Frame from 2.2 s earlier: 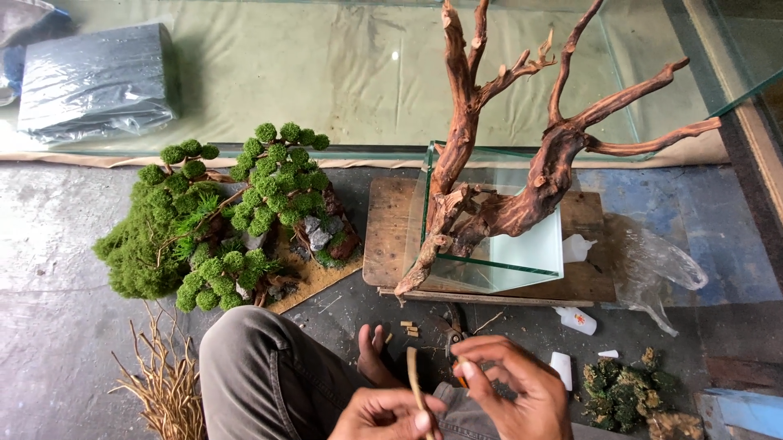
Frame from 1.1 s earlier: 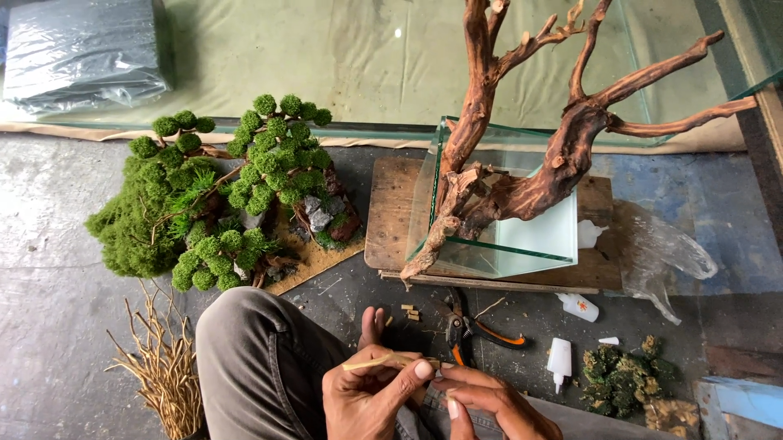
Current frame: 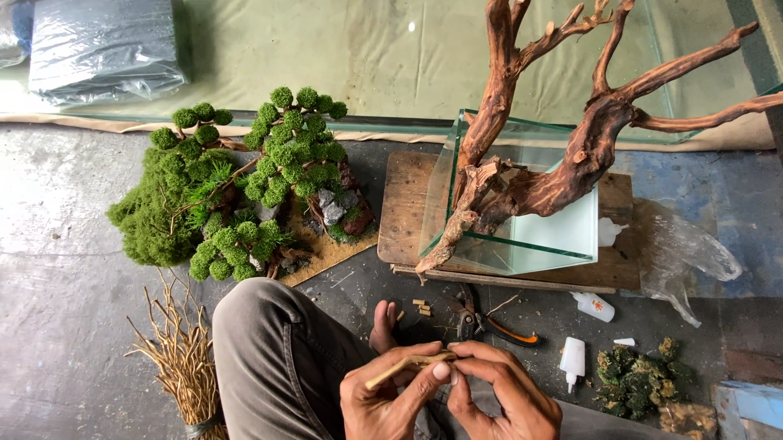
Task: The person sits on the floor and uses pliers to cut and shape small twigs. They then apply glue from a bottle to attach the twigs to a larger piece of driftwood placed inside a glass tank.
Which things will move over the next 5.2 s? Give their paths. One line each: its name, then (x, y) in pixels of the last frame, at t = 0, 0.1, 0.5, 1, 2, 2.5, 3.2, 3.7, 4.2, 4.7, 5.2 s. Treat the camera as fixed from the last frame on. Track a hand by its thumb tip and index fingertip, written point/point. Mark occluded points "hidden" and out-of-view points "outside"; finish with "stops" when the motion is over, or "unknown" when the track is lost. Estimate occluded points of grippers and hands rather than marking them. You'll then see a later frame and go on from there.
thin curved tan twig: (405, 363) (398, 355) (395, 334) (398, 335) (398, 324) (396, 319) (400, 327) (396, 333) (376, 324) (383, 330) (388, 331)
left hand: (445, 363)/(438, 346) (433, 354)/(435, 358) (433, 348)/(435, 344) (440, 350)/(435, 338) (436, 344)/(426, 350) (435, 342)/(434, 325) (440, 352)/(428, 354) (434, 362)/(425, 375) (413, 331)/(410, 346) (428, 342)/(419, 337) (428, 344)/(415, 326)
right hand: (459, 366)/(450, 361) (458, 365)/(452, 361) (474, 349)/(469, 346) (454, 355)/(455, 345) (446, 355)/(444, 342) (455, 344)/(459, 340) (447, 354)/(456, 343) (444, 359)/(448, 343) (438, 353)/(444, 339) (445, 350)/(454, 334) (444, 341)/(454, 325)

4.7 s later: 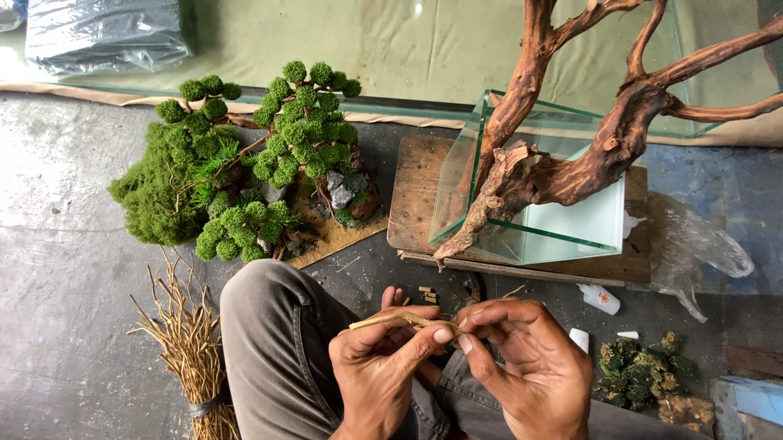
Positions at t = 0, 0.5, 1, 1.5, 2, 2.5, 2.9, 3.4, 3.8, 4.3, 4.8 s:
thin curved tan twig: (400, 317) (406, 318) (404, 316) (403, 310) (383, 292) (395, 220) (445, 152) (456, 148) (455, 149) (446, 160) (451, 166)
left hand: (446, 330)/(437, 326) (447, 332)/(433, 314) (441, 328)/(428, 311) (435, 323)/(425, 300) (415, 304)/(419, 300) (428, 239)/(429, 221) (474, 177)/(471, 162) (486, 172)/(479, 153) (484, 167)/(479, 157) (475, 182)/(471, 169) (476, 183)/(476, 171)
right hand: (464, 339)/(474, 323) (465, 330)/(476, 314) (463, 329)/(470, 317) (467, 322)/(474, 311) (474, 307)/(489, 285) (538, 217)/(569, 186) (532, 152)/(531, 143) (529, 152)/(522, 133) (525, 154)/(523, 126) (512, 167)/(517, 141) (510, 166)/(515, 145)

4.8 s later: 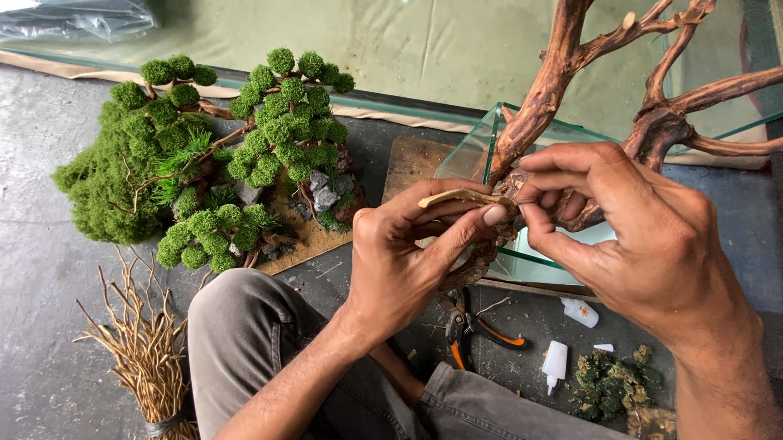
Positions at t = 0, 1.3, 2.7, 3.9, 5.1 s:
thin curved tan twig: (464, 193) (460, 195) (463, 244) (460, 237) (456, 202)
left hand: (493, 215)/(491, 200) (490, 217)/(491, 203) (500, 273)/(495, 280) (496, 258)/(501, 268) (484, 215)/(491, 199)
right hand: (527, 196)/(537, 175) (532, 195)/(540, 167) (509, 255)/(541, 229) (509, 248)/(522, 256) (525, 204)/(523, 207)

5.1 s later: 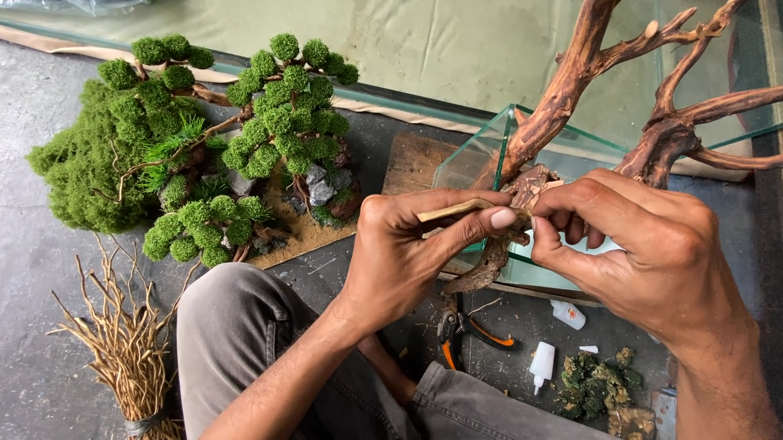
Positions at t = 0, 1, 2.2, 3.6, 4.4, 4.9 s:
thin curved tan twig: (471, 205) (467, 201) (474, 192) (477, 191) (468, 197) (470, 203)
right hand: (539, 211)/(538, 213) (541, 210)/(526, 211) (541, 217)/(536, 213) (547, 209)/(558, 209) (535, 206)/(539, 204) (535, 217)/(536, 173)

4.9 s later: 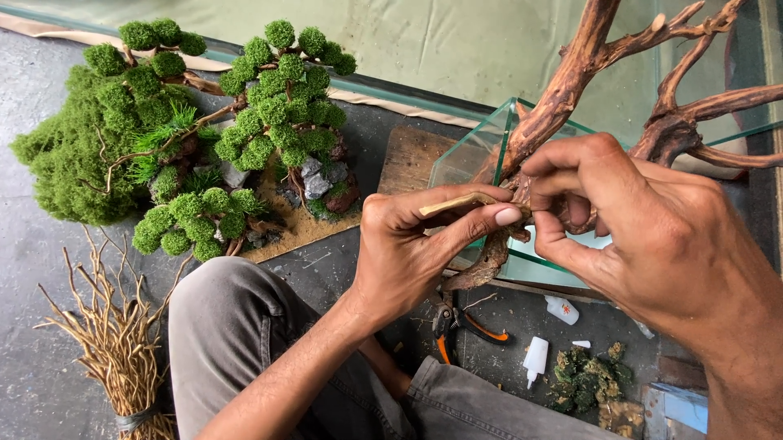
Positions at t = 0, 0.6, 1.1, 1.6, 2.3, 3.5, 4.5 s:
thin curved tan twig: (471, 198) (487, 186) (483, 185) (481, 182) (474, 186) stops
right hand: (537, 213)/(539, 169) (547, 218)/(562, 168) (547, 215)/(585, 177) (538, 219)/(570, 184) (732, 278)/(749, 290) (541, 210)/(549, 198) (544, 208)/(554, 191)

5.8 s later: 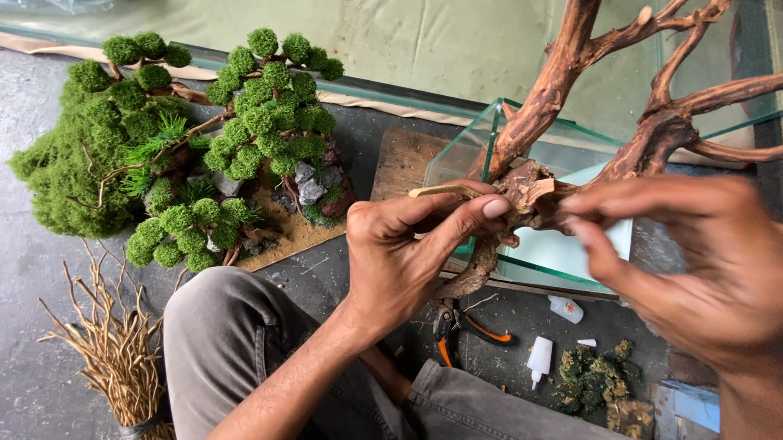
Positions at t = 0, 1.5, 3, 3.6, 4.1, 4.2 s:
white glue bottle with nozzle: hidden (699, 287) (622, 262) stops
right hand: (576, 228)/(606, 214) (665, 306)/(668, 268) (598, 272)/(599, 249) (596, 276)/(593, 243) stops

